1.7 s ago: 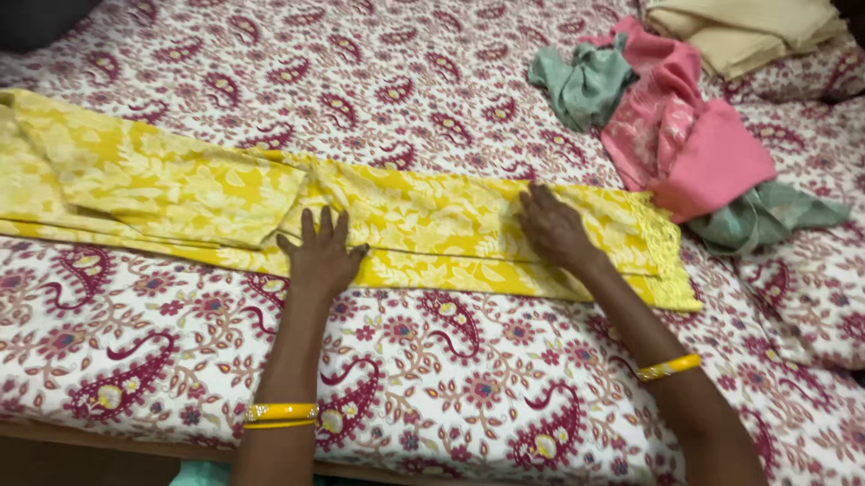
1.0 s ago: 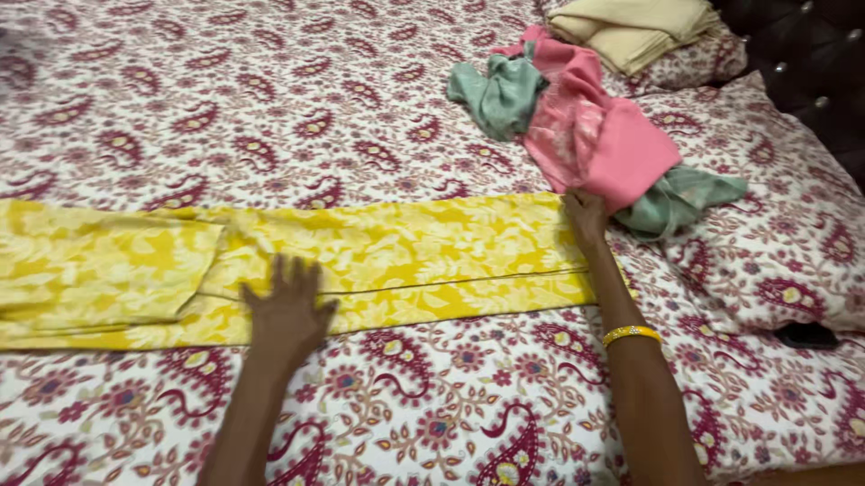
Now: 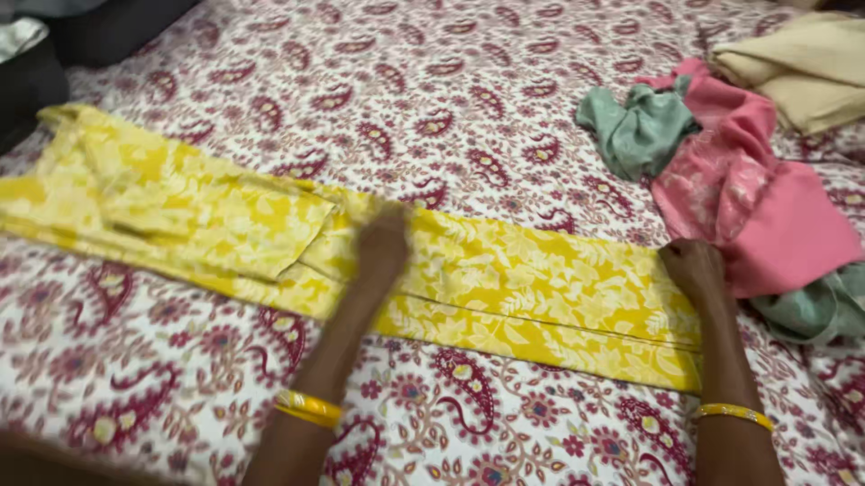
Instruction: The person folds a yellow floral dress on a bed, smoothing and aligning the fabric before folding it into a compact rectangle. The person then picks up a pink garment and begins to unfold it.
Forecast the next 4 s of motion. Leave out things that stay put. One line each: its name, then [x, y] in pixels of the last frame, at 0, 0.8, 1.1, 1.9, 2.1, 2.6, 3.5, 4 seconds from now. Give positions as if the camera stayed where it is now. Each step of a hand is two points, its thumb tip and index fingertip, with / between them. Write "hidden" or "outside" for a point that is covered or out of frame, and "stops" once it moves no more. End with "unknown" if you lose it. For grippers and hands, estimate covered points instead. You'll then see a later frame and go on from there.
yellow floral dress: [338, 257] [374, 265] [377, 268] [377, 268] [377, 268] [419, 284] [419, 279] [323, 246]
left hand: [400, 234]/[400, 225] [321, 194]/[320, 195] [440, 238]/[435, 211] [462, 283]/[458, 242] [550, 310]/[549, 266] [608, 297]/[598, 257] [625, 301]/[606, 253] [622, 309]/[605, 260]
right hand: [662, 252]/[667, 253] [683, 252]/[685, 255] [617, 262]/[626, 246] [627, 262]/[628, 250] [657, 253]/[655, 246] [680, 254]/[678, 253] [693, 246]/[691, 247] [666, 272]/[683, 252]

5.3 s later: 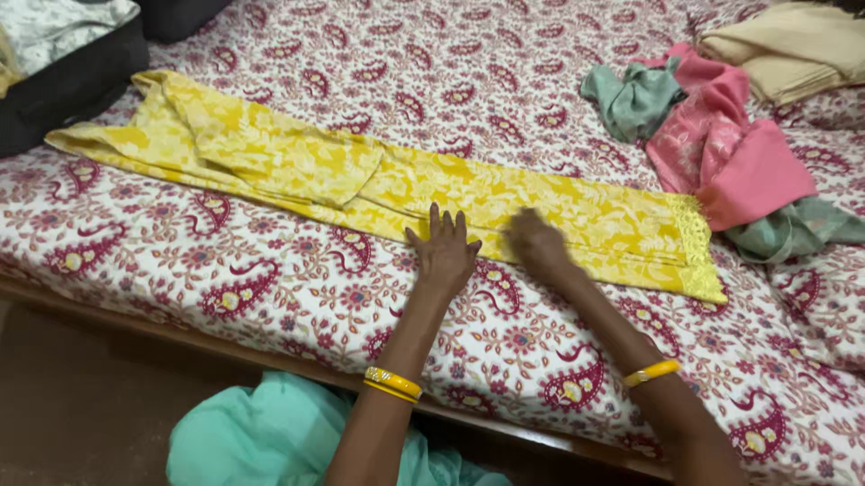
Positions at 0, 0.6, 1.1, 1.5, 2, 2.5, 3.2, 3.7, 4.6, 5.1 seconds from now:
yellow floral dress: [378, 192] [378, 192] [414, 185] [421, 189] [376, 180] [319, 170] [327, 172] [331, 177] [366, 179] [362, 186]
left hand: [480, 243]/[460, 212] [414, 225]/[395, 197] [452, 235]/[437, 203] [535, 266]/[528, 229] [479, 213]/[477, 201] [428, 203]/[428, 201] [424, 212]/[408, 191] [481, 240]/[474, 206] [562, 270]/[564, 268] [573, 219]/[566, 199]
right hand: [514, 239]/[519, 234] [490, 247]/[495, 225] [697, 241]/[705, 244] [683, 244]/[707, 242] [628, 162]/[632, 157] [456, 204]/[461, 185] [525, 208]/[531, 208] [571, 178]/[571, 176] [578, 175]/[575, 172] [577, 160]/[576, 156]

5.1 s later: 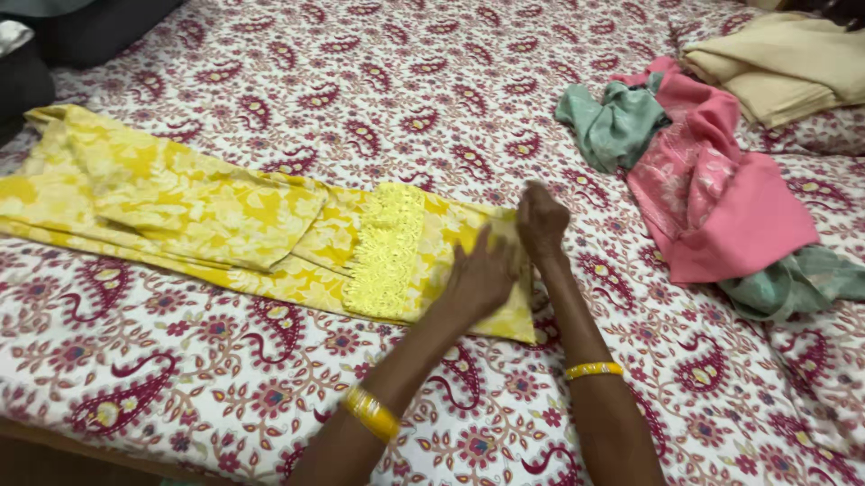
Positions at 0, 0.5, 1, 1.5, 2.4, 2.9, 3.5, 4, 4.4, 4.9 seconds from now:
yellow floral dress: [277, 236] [263, 236] [263, 236] [263, 236] [243, 221] [244, 221] [258, 225] [249, 234] [250, 229] [256, 222]
left hand: [515, 273]/[508, 248] [405, 242]/[383, 208] [393, 242]/[368, 210] [373, 243]/[342, 216] [339, 230]/[341, 224] [380, 247]/[353, 226] [379, 262]/[371, 264] [368, 264]/[369, 274] [325, 280]/[323, 286] [376, 284]/[368, 249]
right hand: [523, 200]/[522, 194] [478, 225]/[485, 216] [447, 234]/[454, 215] [441, 213]/[453, 214] [378, 257]/[388, 251] [443, 204]/[442, 212] [373, 260]/[379, 254] [373, 278]/[380, 257] [348, 328]/[352, 285] [417, 295]/[420, 274]

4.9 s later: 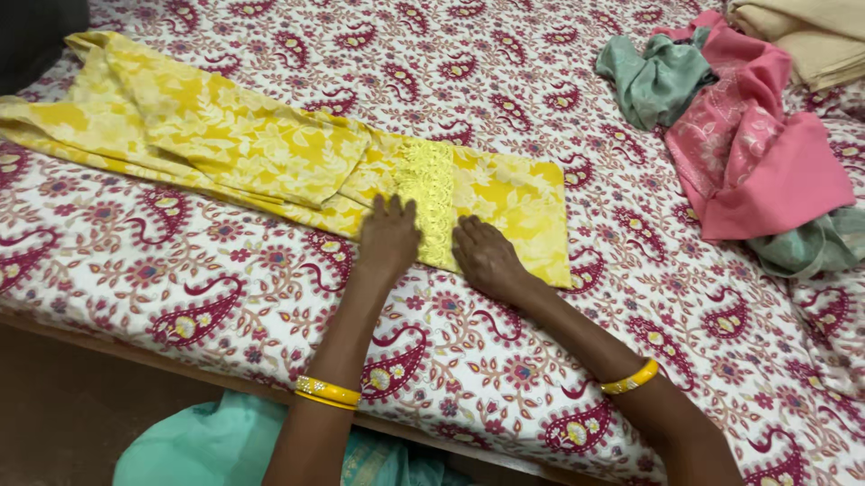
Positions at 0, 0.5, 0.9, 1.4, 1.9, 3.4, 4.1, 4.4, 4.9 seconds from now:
yellow floral dress: [297, 165] [297, 165] [288, 167] [242, 156] [233, 150] [212, 154] [199, 146] [198, 144] [202, 162]
left hand: [414, 232]/[406, 198] [451, 220]/[438, 181] [431, 223]/[407, 185] [406, 212]/[394, 187] [324, 206]/[327, 196] [205, 173]/[199, 168] [274, 187]/[251, 148] [267, 187]/[241, 156] [357, 264]/[345, 219]
right hand: [454, 244]/[457, 225] [463, 242]/[462, 231] [529, 222]/[541, 222] [484, 126]/[484, 97] [250, 146]/[252, 142] [276, 97]/[274, 98] [352, 171]/[358, 146] [379, 165]/[387, 150] [384, 194]/[382, 201]

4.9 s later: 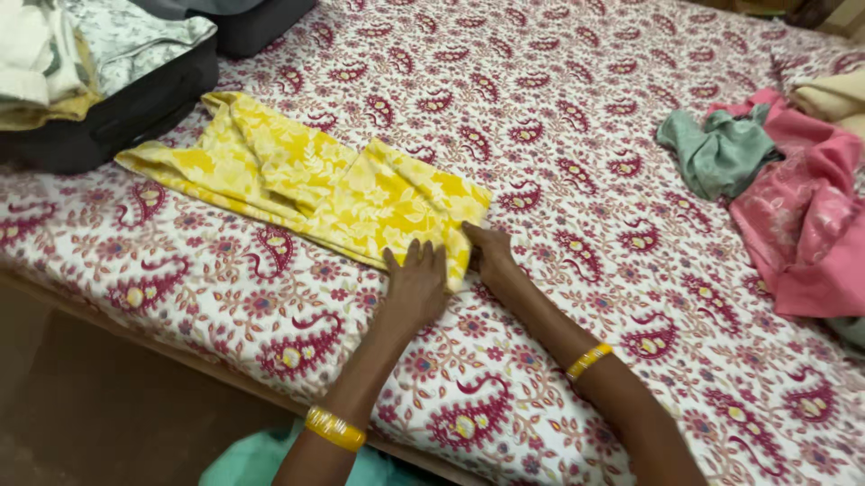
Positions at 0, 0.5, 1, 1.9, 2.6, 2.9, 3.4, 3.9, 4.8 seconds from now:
yellow floral dress: [324, 189] [402, 233] [472, 251] [466, 251] [452, 252] [449, 251] [441, 256] [441, 256] [461, 228]
left hand: [445, 288]/[437, 246] [545, 315]/[541, 302] [642, 387]/[631, 325] [485, 285]/[469, 262] [464, 291]/[462, 289] [457, 288]/[454, 280] [552, 270]/[543, 232] [504, 271]/[490, 233] [513, 289]/[502, 255]
right hand: [466, 225]/[463, 231] [571, 264]/[563, 260] [652, 303]/[637, 303] [577, 238]/[571, 226] [490, 223]/[493, 219] [513, 221]/[510, 209] [524, 281]/[521, 253] [615, 269]/[622, 257] [594, 181]/[586, 167]

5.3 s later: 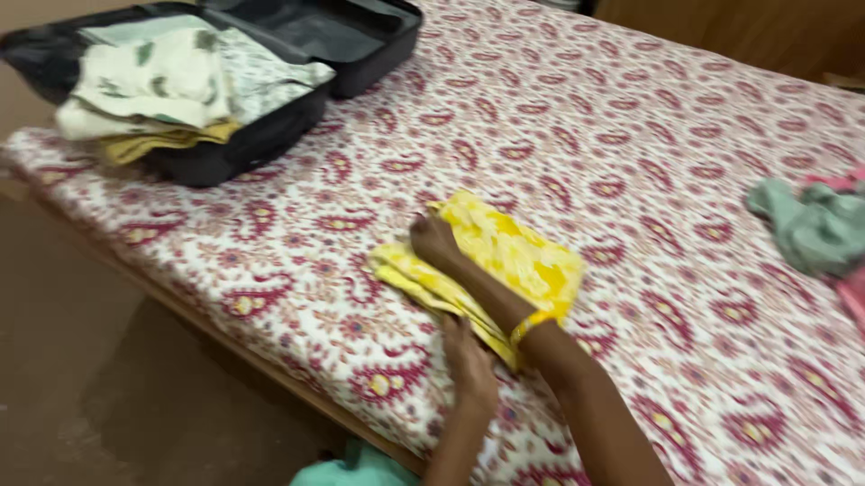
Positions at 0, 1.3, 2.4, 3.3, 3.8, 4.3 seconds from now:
yellow floral dress: [493, 270] [536, 190] [500, 282] [504, 296] [509, 301] [497, 280]
left hand: [463, 314]/[447, 311] [465, 214]/[470, 195] [418, 348]/[427, 336] [471, 210]/[459, 206] [472, 205]/[460, 205] [519, 286]/[519, 240]
right hand: [416, 223]/[418, 229] [638, 223]/[625, 203] [574, 383]/[568, 367] [554, 235]/[553, 224] [556, 239]/[559, 229] [561, 269]/[564, 238]

